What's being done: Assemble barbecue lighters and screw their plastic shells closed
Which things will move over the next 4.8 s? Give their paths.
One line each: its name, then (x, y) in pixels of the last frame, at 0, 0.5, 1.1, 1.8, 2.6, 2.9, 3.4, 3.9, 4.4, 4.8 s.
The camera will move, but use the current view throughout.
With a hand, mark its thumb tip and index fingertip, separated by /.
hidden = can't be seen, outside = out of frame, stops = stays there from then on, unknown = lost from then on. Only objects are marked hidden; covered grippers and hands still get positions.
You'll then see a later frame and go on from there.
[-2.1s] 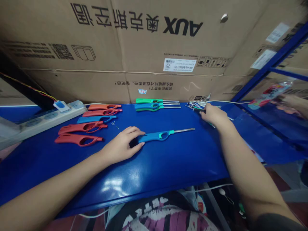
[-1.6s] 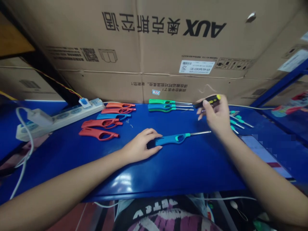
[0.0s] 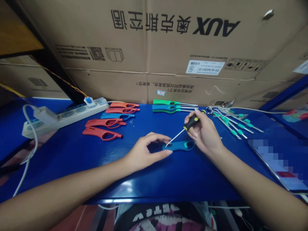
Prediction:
black and yellow screwdriver: (190, 124) (190, 124) (190, 124) (194, 139) (189, 140) (194, 131) (197, 127) (185, 126) (199, 111) (184, 122)
left hand: (170, 152)/(170, 140) (169, 150)/(169, 147) (168, 148)/(169, 148) (170, 160)/(169, 161) (171, 168)/(171, 164) (170, 160)/(171, 151) (169, 154)/(170, 153) (171, 161)/(171, 161) (171, 157)/(174, 141) (170, 160)/(174, 146)
right hand: (195, 107)/(191, 117) (195, 108)/(192, 118) (195, 109)/(192, 118) (193, 138)/(186, 137) (177, 144)/(179, 136) (187, 124)/(189, 124) (194, 119)/(194, 120) (178, 141)/(183, 111) (189, 118)/(205, 96) (176, 131)/(188, 111)

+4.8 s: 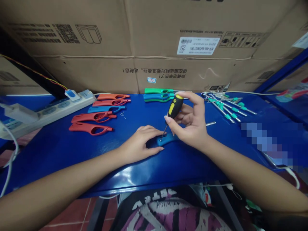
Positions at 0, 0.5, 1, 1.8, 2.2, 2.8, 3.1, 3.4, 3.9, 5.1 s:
blue barbecue lighter: (168, 138) (168, 139) (168, 139) (168, 140) (175, 137) (176, 134) (178, 133) stops
black and yellow screwdriver: (174, 109) (173, 111) (170, 122) (170, 119) (174, 111) (182, 115) (177, 115) (175, 112) (183, 112) (179, 113)
left hand: (163, 149)/(167, 135) (163, 148)/(169, 137) (163, 148)/(166, 140) (164, 148)/(168, 139) (171, 145)/(171, 136) stops
right hand: (166, 120)/(177, 96) (164, 123)/(176, 99) (165, 135)/(173, 112) (160, 132)/(167, 108) (169, 120)/(171, 97) (172, 124)/(171, 103) (179, 116)/(168, 103) (178, 115)/(166, 97) (175, 119)/(172, 98) (184, 114)/(170, 97)

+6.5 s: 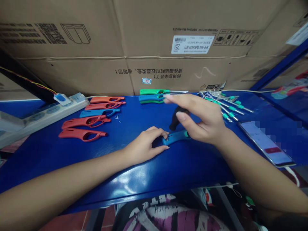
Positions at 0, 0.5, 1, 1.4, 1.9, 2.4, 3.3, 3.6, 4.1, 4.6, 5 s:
right hand: (176, 117)/(164, 101) (174, 121)/(164, 108) (178, 118)/(162, 104) (174, 125)/(164, 110) (177, 115)/(162, 99) (175, 119)/(164, 105) (169, 129)/(164, 116) (170, 132)/(163, 117) (180, 121)/(159, 102) (168, 128)/(165, 113) (172, 122)/(161, 103)

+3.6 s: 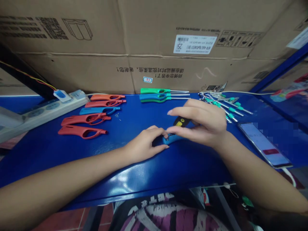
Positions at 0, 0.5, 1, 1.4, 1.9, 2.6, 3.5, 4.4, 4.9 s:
blue barbecue lighter: (174, 138) (175, 137) (177, 137) (179, 136) (179, 136) (177, 137) (177, 137) (185, 138) (185, 137)
black and yellow screwdriver: (180, 123) (174, 119) (182, 120) (179, 119) (173, 118) (173, 121) (174, 123) (175, 119) (183, 118)
right hand: (171, 131)/(164, 116) (182, 119)/(162, 100) (170, 127)/(166, 112) (173, 121)/(163, 101) (178, 118)/(161, 102) (180, 117)/(162, 109) (176, 124)/(163, 115) (176, 122)/(160, 105) (170, 127)/(167, 111)

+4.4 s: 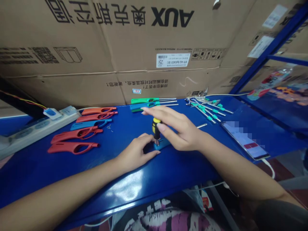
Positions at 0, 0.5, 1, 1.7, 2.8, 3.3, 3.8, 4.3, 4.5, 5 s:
blue barbecue lighter: (165, 142) (165, 142) (166, 143) (157, 129) (153, 111) (148, 113) stops
black and yellow screwdriver: (156, 127) (164, 125) (159, 123) (207, 92) (195, 99) hidden hidden hidden hidden hidden
left hand: (159, 151)/(158, 145) (159, 151)/(159, 146) (159, 152)/(158, 146) (140, 137)/(147, 127) (152, 119)/(151, 106) (154, 117)/(153, 106) unknown
right hand: (158, 130)/(143, 116) (154, 134)/(151, 120) (160, 123)/(146, 115) (196, 90)/(201, 93) (189, 97)/(188, 100) (183, 111)/(180, 107) (168, 118)/(169, 107) (170, 117)/(169, 104) (168, 117)/(164, 106) (169, 116)/(166, 115)

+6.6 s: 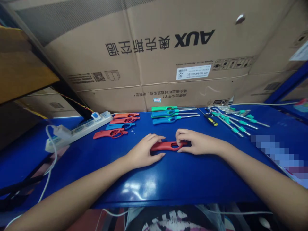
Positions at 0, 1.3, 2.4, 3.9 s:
red lighter shell half: (167, 146) (167, 143) (168, 139) (162, 136)
left hand: (164, 155)/(167, 140) (161, 149)/(163, 137) (158, 150)/(168, 148) (158, 151)/(162, 148)
right hand: (178, 151)/(181, 149) (181, 150)/(183, 147) (181, 146)/(178, 145) (212, 108)/(212, 105)

